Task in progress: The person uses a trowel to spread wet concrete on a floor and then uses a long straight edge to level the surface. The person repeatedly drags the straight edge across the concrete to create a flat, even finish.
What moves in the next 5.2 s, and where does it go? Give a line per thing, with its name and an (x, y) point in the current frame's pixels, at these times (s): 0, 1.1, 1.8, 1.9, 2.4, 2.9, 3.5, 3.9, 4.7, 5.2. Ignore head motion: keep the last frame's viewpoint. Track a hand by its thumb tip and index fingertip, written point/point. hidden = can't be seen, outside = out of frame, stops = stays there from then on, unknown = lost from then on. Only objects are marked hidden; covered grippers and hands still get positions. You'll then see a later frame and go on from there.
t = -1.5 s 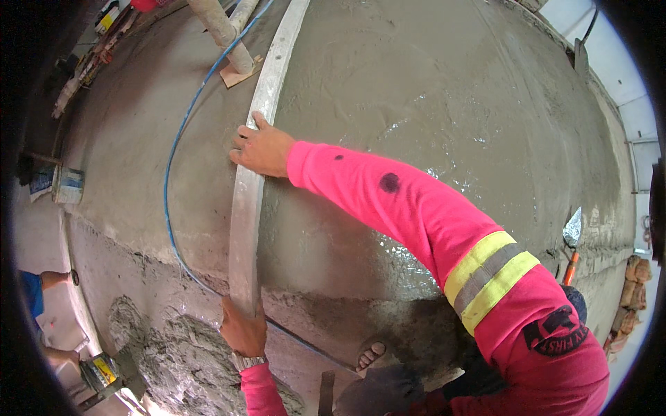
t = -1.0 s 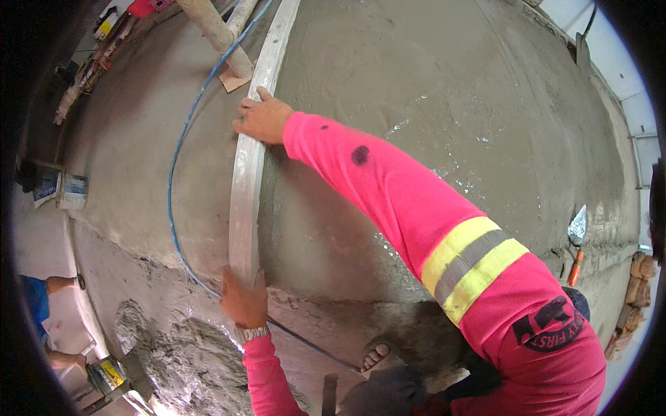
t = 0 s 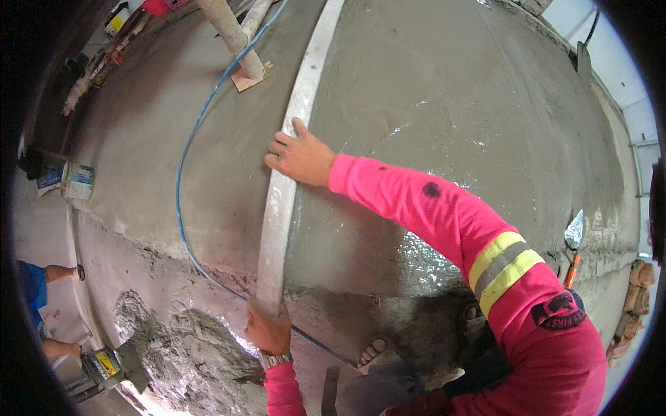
long aluminum straight edge: (295, 130) (307, 120) (304, 90) (306, 87) (324, 109) (343, 125) (346, 99) (351, 114) (353, 91) (357, 108)
left hand: (280, 303)/(254, 298) (294, 279)/(258, 263) (286, 239)/(253, 226) (286, 234)/(256, 221) (312, 269)/(279, 259) (334, 298)/(296, 285) (328, 261)/(294, 244) (334, 280)/(298, 264) (331, 246)/(293, 226) (332, 268)/(297, 247)
right hand: (282, 165)/(275, 160) (305, 135)/(292, 128) (300, 100)/(292, 94) (302, 97)/(293, 90) (315, 125)/(307, 119) (330, 151)/(326, 145) (340, 118)/(328, 112) (346, 140)/(333, 128) (346, 106)/(335, 98) (355, 133)/(340, 116)

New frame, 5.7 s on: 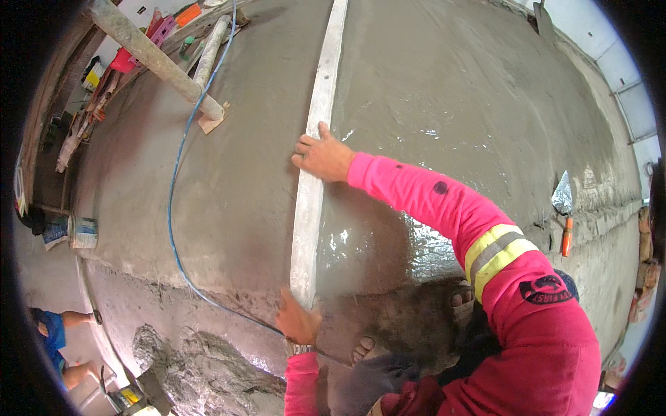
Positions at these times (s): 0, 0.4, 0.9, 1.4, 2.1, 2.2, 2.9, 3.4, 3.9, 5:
long aluminum straight edge: (314, 144) (309, 116) (319, 126) (322, 121) (325, 139) (325, 141) (327, 111) (332, 123) (333, 109) (340, 123)
left hand: (316, 300)/(284, 288) (305, 262)/(272, 247) (307, 278)/(275, 261) (308, 267)/(273, 250) (310, 278)/(279, 260) (311, 280)/(279, 261) (306, 251)/(272, 232) (304, 267)/(273, 246) (305, 249)/(271, 230) (303, 266)/(273, 243)
right hand: (314, 167)/(302, 159) (313, 133)/(298, 125) (319, 150)/(306, 140) (320, 138)/(310, 130) (328, 144)/(317, 135) (328, 145)/(318, 137) (327, 123)/(316, 115) (332, 142)/(320, 129) (331, 124)/(320, 114) (338, 144)/(325, 129)

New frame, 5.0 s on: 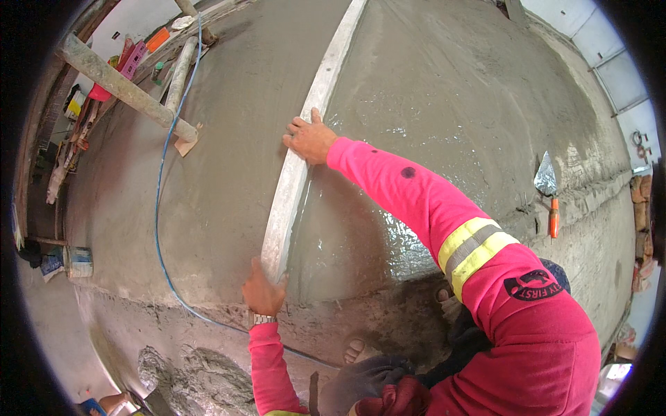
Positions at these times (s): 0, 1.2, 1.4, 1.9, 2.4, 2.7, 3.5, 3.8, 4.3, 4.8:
long aluminum straight edge: (305, 133) (319, 137) (319, 138) (321, 141) (325, 141) (326, 143) (328, 148) (331, 149) (325, 152) (273, 139)
left hand: (284, 276)/(253, 256) (283, 281)/(254, 259) (283, 282)/(254, 260) (282, 282)/(253, 260) (281, 284)/(253, 261) (280, 285)/(252, 261) (280, 287)/(252, 265) (280, 288)/(251, 266) (279, 291)/(251, 276) (279, 285)/(246, 279)
right hand: (305, 154)/(292, 140) (321, 159)/(306, 147) (322, 160)/(308, 149) (324, 162)/(308, 149) (324, 166)/(310, 152) (327, 168)/(310, 153) (353, 113)/(343, 106) (360, 113)/(349, 108) (367, 104)/(343, 94) (284, 98)/(271, 95)

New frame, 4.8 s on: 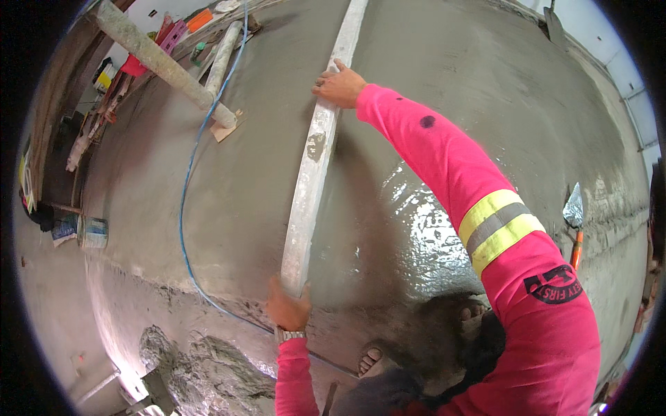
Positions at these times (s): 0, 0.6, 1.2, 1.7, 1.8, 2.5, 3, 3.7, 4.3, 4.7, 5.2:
long aluminum straight edge: (318, 137) (282, 148) (277, 140) (268, 136) (272, 124) (271, 103) (269, 105) (239, 165) (237, 164) (244, 158) (245, 162)
left hand: (305, 286)/(272, 276) (305, 290)/(271, 285) (299, 285)/(262, 278) (286, 267)/(252, 254) (283, 252)/(251, 237) (272, 215)/(241, 196) (266, 221)/(236, 199) (252, 281)/(220, 266) (253, 279)/(223, 276) (259, 280)/(229, 274) (258, 284)/(229, 275)
right hand: (333, 95)/(319, 91) (278, 113)/(272, 110) (286, 194)/(261, 174) (387, 210)/(357, 190) (465, 229)/(435, 202) (504, 288)/(488, 245) (501, 288)/(488, 244) (500, 281)/(484, 241) (432, 251)/(392, 232) (250, 172)/(227, 162) (250, 175)/(236, 168)

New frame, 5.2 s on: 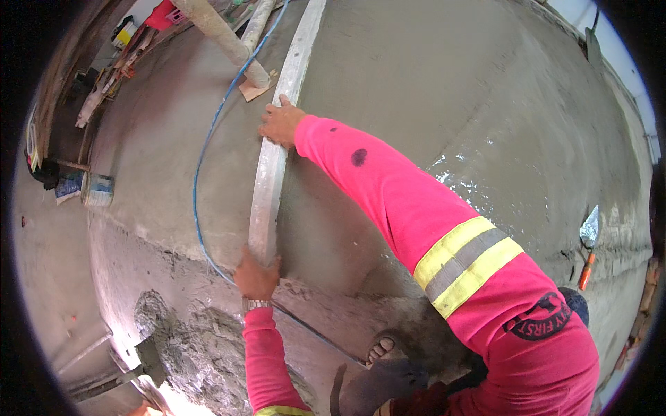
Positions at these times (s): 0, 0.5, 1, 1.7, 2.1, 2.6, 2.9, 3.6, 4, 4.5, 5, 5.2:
long aluminum straight edge: (278, 125) (296, 123) (305, 123) (317, 121) (319, 119) (329, 112) (334, 120) (346, 136) (347, 130) (367, 152) (389, 160) (353, 150)
left hand: (276, 258)/(244, 246) (279, 258)/(248, 241) (281, 260)/(251, 242) (280, 258)/(252, 241) (285, 254)/(257, 240) (293, 248)/(265, 231) (298, 256)/(270, 239) (316, 273)/(283, 252) (318, 265)/(284, 245) (343, 288)/(307, 272) (365, 297)/(331, 286) (329, 288)/(295, 272)
right hand: (281, 140)/(267, 131) (299, 141)/(282, 128) (304, 142)/(292, 130) (319, 138)/(303, 126) (323, 132)/(305, 119) (333, 124)/(316, 110) (337, 130)/(320, 117) (351, 137)/(331, 125) (353, 132)/(333, 120) (369, 149)/(349, 139) (389, 154)/(368, 145) (362, 149)/(342, 138)

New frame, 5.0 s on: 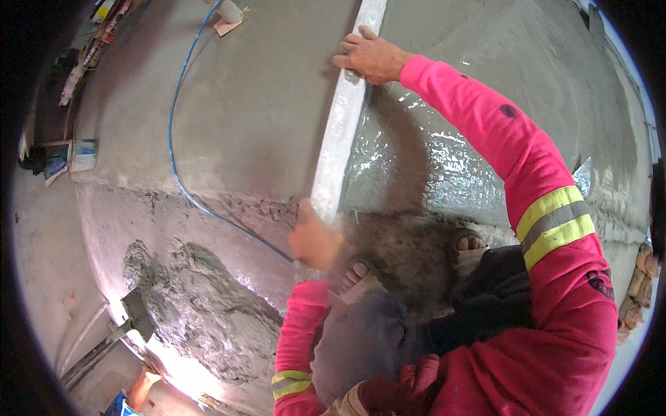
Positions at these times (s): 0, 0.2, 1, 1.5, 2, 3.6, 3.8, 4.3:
long aluminum straight edge: (355, 71) (318, 64) (391, 77) (343, 64) (377, 71) (416, 65) (425, 70) (460, 82)
left hand: (334, 216)/(298, 203) (296, 207)/(261, 190) (377, 228)/(348, 215) (322, 216)/(286, 199) (359, 224)/(323, 203) (408, 140)/(386, 100) (417, 142)/(395, 104) (452, 148)/(430, 112)
right hand: (357, 69)/(334, 60) (329, 66)/(308, 56) (389, 76)/(371, 67) (348, 67)/(331, 58) (368, 72)/(356, 59) (366, 256)/(356, 240) (377, 256)/(368, 241) (416, 263)/(408, 247)

